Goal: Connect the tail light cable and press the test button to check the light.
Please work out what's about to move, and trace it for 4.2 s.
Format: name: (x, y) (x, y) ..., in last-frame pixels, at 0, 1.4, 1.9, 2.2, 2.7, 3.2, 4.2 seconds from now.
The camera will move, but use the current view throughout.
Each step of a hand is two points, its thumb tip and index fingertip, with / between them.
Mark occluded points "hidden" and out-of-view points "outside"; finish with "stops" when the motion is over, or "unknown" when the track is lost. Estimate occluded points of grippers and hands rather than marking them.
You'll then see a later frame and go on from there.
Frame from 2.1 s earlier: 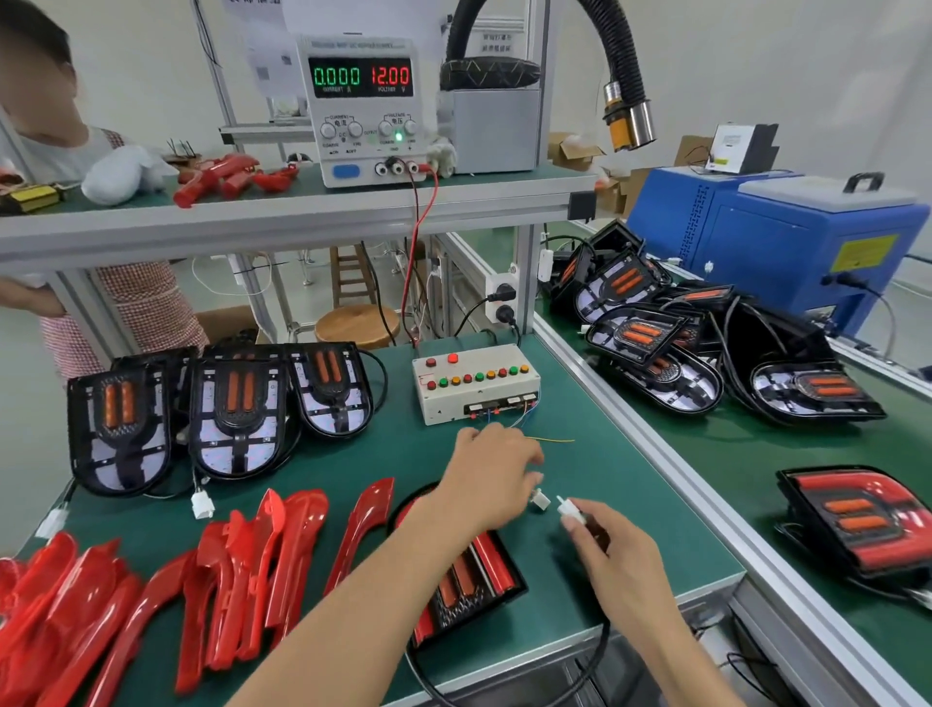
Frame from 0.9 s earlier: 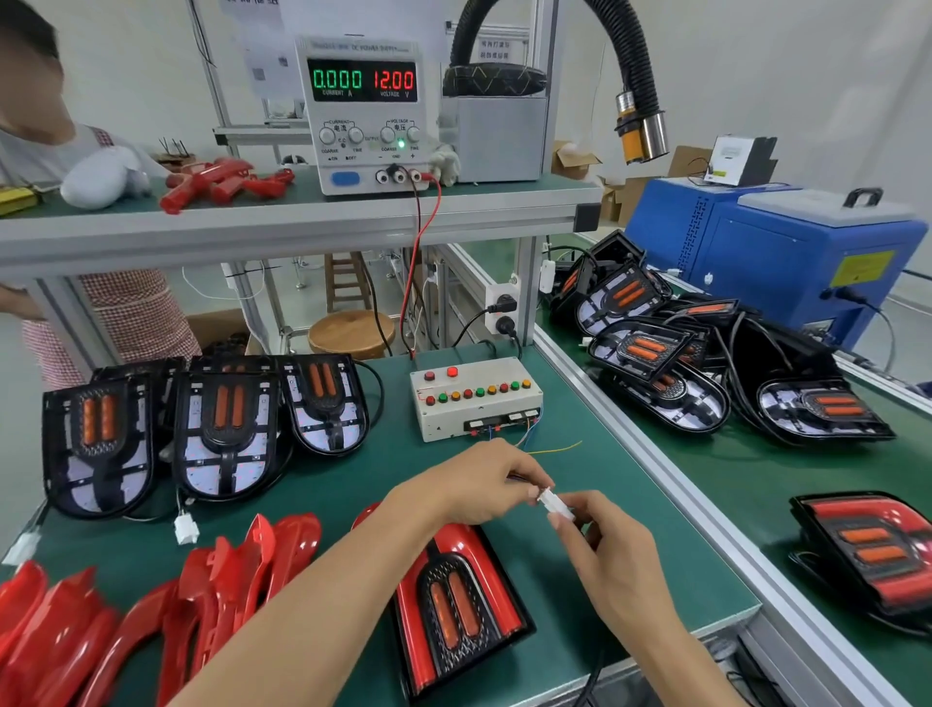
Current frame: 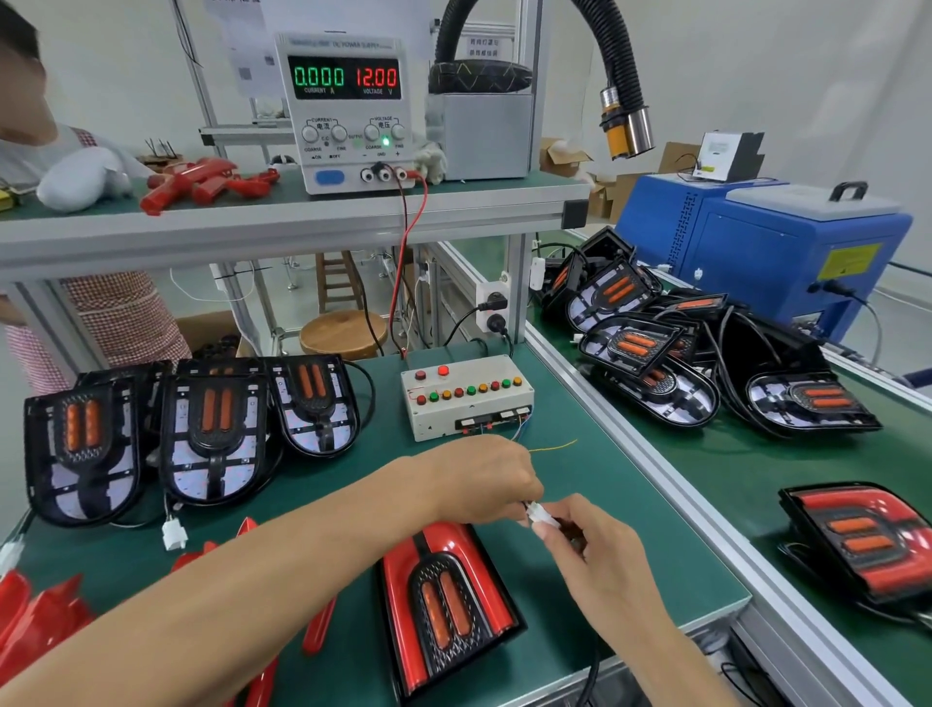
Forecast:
red tail light with cable: (444, 598) (441, 595) (476, 520) (476, 522) (482, 517) stops
white test connector with colored wires: (533, 510) (541, 532) stops
left hand: (531, 511)/(518, 499) (418, 428)/(419, 422) (406, 425)/(419, 394) (410, 431)/(421, 394) (406, 431)/(420, 400) (407, 427)/(419, 404) (419, 432)/(447, 385)
right hand: (540, 527)/(539, 532) (492, 573)/(473, 575) (525, 556)/(510, 530) (524, 560)/(512, 529) (524, 553)/(519, 525) stops

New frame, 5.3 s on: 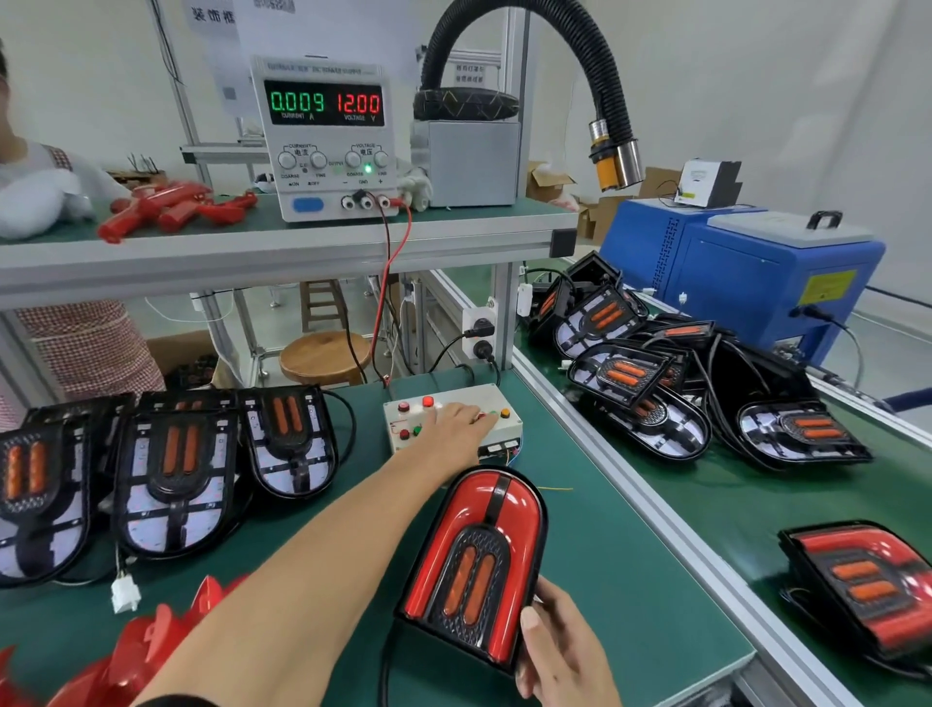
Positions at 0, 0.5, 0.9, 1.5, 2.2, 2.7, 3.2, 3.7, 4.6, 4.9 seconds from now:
red tail light with cable: (475, 567) (471, 563) (471, 562) (447, 599) (434, 648) (462, 562) (464, 554) (475, 544) stops
left hand: (467, 447)/(490, 408) (471, 450)/(494, 410) (476, 453)/(495, 410) (475, 452)/(464, 475) (538, 472)/(531, 513) (529, 409)/(513, 441) (459, 426)/(479, 411) (460, 440)/(494, 406) (465, 433)/(495, 408) (461, 430)/(494, 407)
right hand: (518, 613)/(509, 582) (523, 607)/(512, 579) (524, 611)/(512, 580) (507, 618)/(481, 595) (493, 666)/(477, 638) (522, 580)/(500, 562) (523, 587)/(507, 556) (528, 584)/(518, 555) stops

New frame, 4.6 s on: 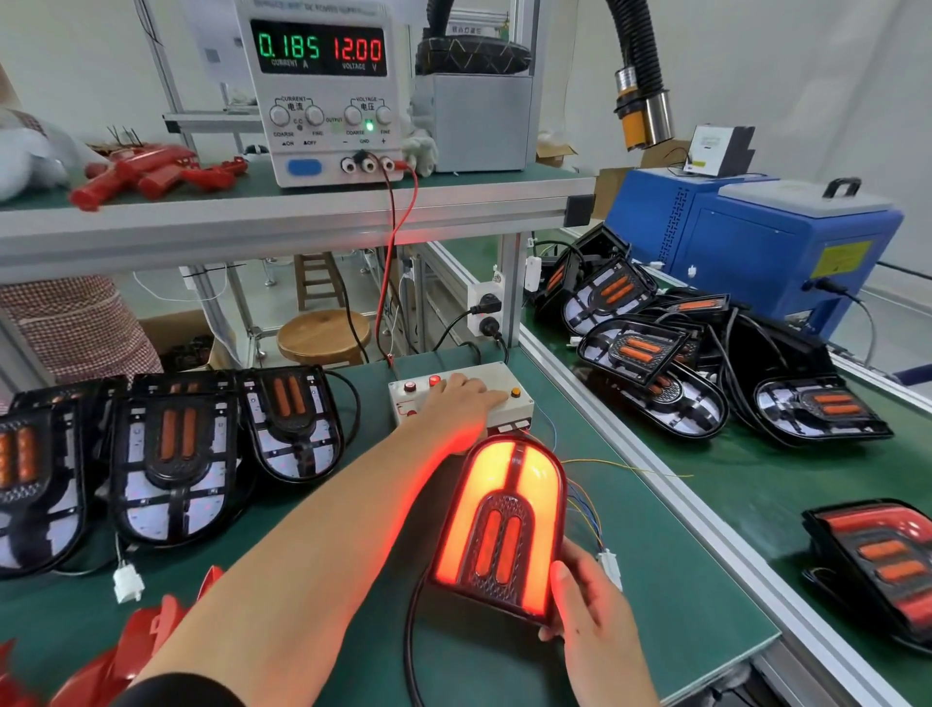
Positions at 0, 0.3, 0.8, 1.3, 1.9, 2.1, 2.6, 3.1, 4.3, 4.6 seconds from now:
red tail light with cable: (501, 531) (500, 531) (497, 544) (486, 571) (454, 663) (448, 643) (448, 643) (448, 643) (454, 612) (456, 609)
white test connector with colored wires: (607, 561) (607, 561) (607, 561) (607, 561) (607, 561) (607, 561) (590, 549) (564, 519) hidden hidden
left hand: (474, 414)/(505, 387) (470, 411)/(504, 386) (456, 391)/(466, 364) (406, 545)/(413, 557) (439, 697)/(449, 692) (486, 686)/(502, 691) (553, 567)/(577, 579) (560, 514)/(601, 544) (399, 590)/(377, 637) (411, 581)/(380, 636)
right hand: (551, 571)/(540, 539) (552, 571)/(540, 540) (549, 566)/(539, 540) (539, 569)/(521, 546) (508, 599)/(509, 645) (534, 579)/(561, 648) (589, 562)/(614, 598) (564, 530)/(579, 581) (577, 577)/(534, 573) (559, 637)/(538, 602)

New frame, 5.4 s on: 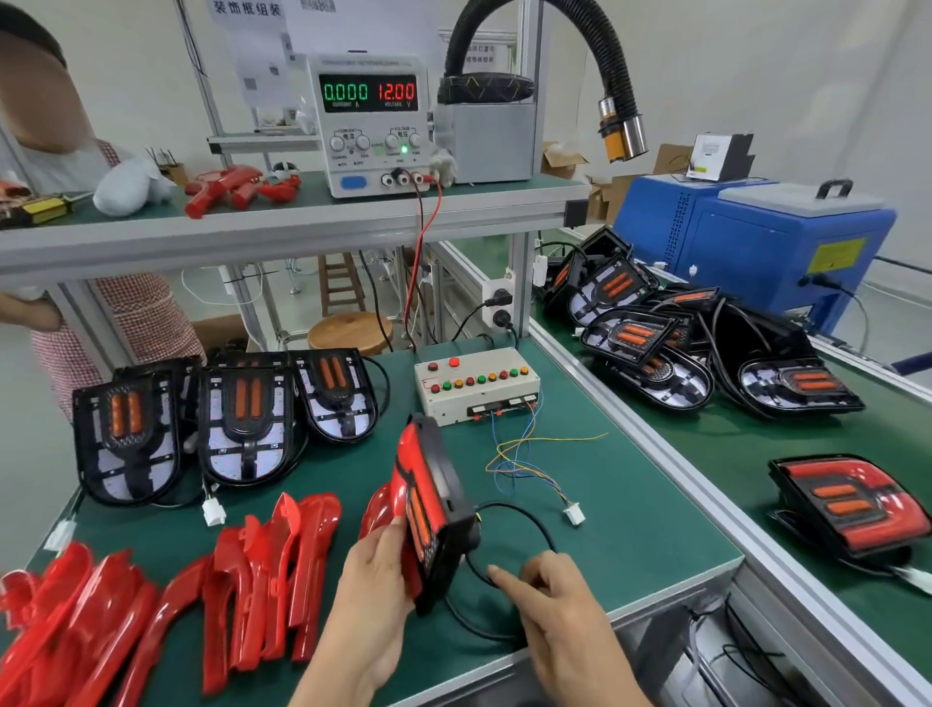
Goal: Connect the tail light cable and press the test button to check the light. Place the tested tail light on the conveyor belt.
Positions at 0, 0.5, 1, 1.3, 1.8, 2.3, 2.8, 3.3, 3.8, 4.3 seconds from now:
red tail light with cable: (431, 510) (473, 505) (528, 467) (605, 470) (883, 513) outside outside outside hidden hidden
left hand: (406, 523)/(437, 544) (433, 500)/(451, 523) (479, 466)/(498, 475) (558, 453)/(553, 458) (808, 433)/(789, 484) (892, 580)/(874, 608) (830, 546)/(820, 561) (724, 526)/(746, 552) (592, 509)/(606, 526) (286, 460)/(306, 467)
right hand: (521, 615)/(479, 575) (529, 601)/(492, 583) (606, 546)/(603, 546) (663, 494)/(609, 502) (891, 564)/(845, 543) outside outside outside (648, 488)/(642, 492) (412, 503)/(403, 514)

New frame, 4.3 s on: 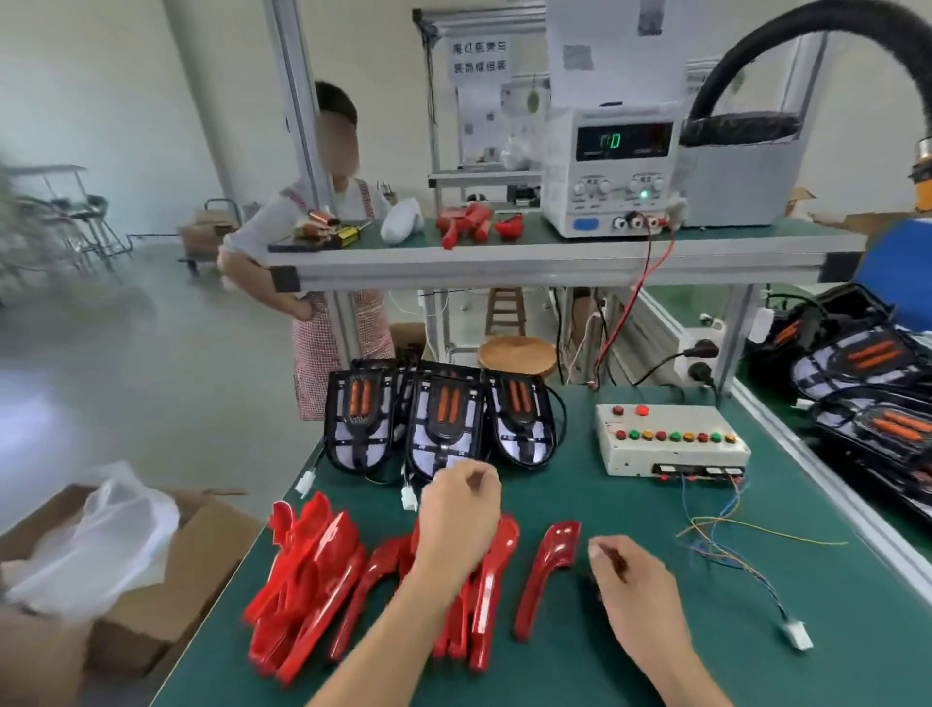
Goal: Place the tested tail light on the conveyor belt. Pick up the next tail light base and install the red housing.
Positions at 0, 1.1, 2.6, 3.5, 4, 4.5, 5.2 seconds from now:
black tail light base: (446, 420) (446, 419) (630, 557) (667, 643) (652, 647) stops
curved red housing piece: (543, 573) (543, 573) (543, 573) (575, 530) (573, 501) (636, 483) (622, 581)
left hand: (487, 473)/(504, 484) (417, 444)/(409, 441) (589, 470)/(591, 481) (591, 533)/(571, 534) (576, 513)/(562, 495) (624, 468)/(600, 439) (573, 529)/(564, 571)
right hand: (593, 550)/(583, 558) (471, 450)/(476, 463) (711, 514)/(646, 516) (723, 595)/(701, 620) (710, 601)/(689, 629) (728, 584)/(725, 565) (685, 603)/(687, 602)

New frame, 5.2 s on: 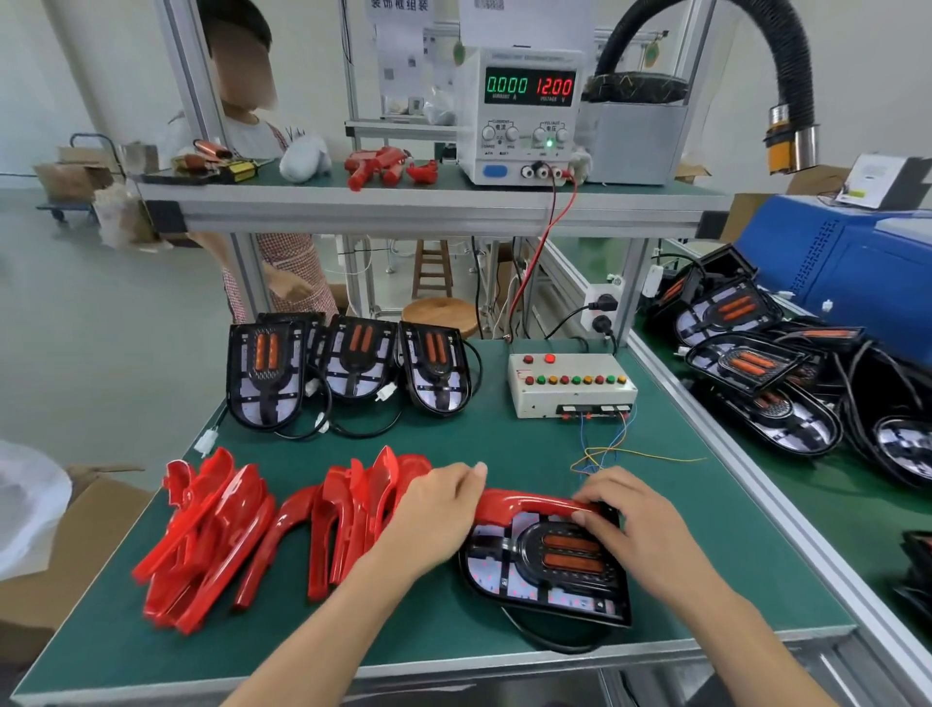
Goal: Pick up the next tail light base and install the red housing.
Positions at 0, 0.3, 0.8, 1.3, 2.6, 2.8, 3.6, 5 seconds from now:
curved red housing piece: (524, 506) (534, 515) (536, 519) (540, 517) (538, 519) (539, 517) (534, 519) (531, 521)
left hand: (480, 462)/(472, 501) (489, 485)/(478, 515) (494, 501)/(491, 506) (503, 505)/(510, 500) (496, 513)/(506, 503) (496, 510)/(511, 505) (505, 525)/(507, 514) (501, 525)/(501, 515)
right hand: (574, 516)/(575, 516) (586, 527)/(583, 518) (596, 530)/(590, 515) (601, 532)/(596, 516) (594, 521)/(589, 514) (594, 520)/(589, 514) (590, 520)/(586, 511) (582, 504)/(575, 507)

